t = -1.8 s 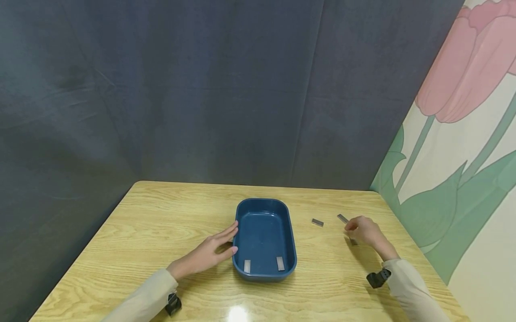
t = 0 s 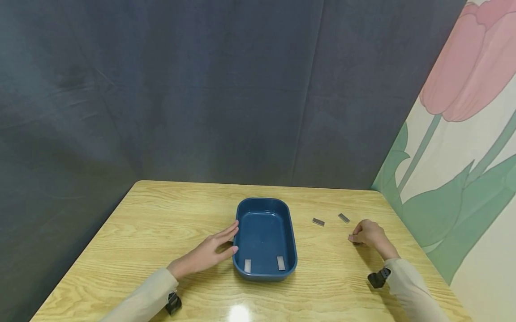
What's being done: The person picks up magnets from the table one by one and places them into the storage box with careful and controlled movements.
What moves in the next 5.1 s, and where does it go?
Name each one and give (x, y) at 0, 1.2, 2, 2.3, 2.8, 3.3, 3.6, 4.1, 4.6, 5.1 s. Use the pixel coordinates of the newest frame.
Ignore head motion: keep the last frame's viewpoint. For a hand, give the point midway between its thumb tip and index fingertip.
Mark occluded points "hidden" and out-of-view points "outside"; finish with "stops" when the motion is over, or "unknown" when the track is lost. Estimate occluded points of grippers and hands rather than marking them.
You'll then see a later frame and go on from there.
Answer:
small rectangular metal magnet: (355, 241) (354, 242) (351, 243) (350, 242) (346, 240) (343, 238) (339, 236) (335, 234) (332, 231) (328, 229)
right hand: (359, 237) (358, 237) (356, 237) (355, 237) (351, 235) (347, 232) (344, 231) (340, 228) (336, 225) (333, 223)

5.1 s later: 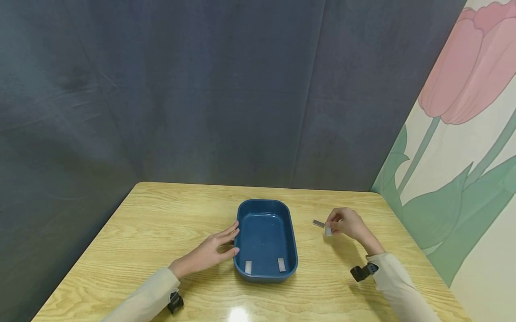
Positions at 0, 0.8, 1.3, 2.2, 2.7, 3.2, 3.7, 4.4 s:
small rectangular metal magnet: (328, 230) (324, 227) (321, 223) (317, 219) (315, 218) (312, 215) (308, 212) (302, 211)
right hand: (334, 224) (329, 220) (327, 217) (324, 213) (321, 212) (318, 210) (314, 208) (309, 206)

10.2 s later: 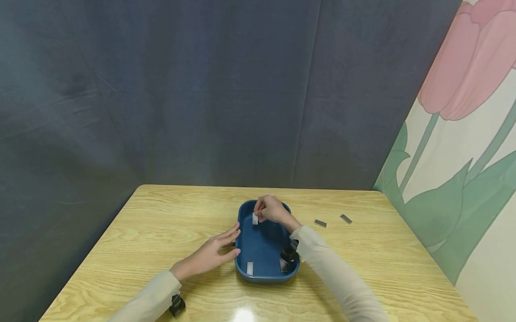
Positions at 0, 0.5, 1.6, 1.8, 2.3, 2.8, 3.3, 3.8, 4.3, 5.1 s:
small rectangular metal magnet: (255, 219) (251, 221) (248, 224) stops

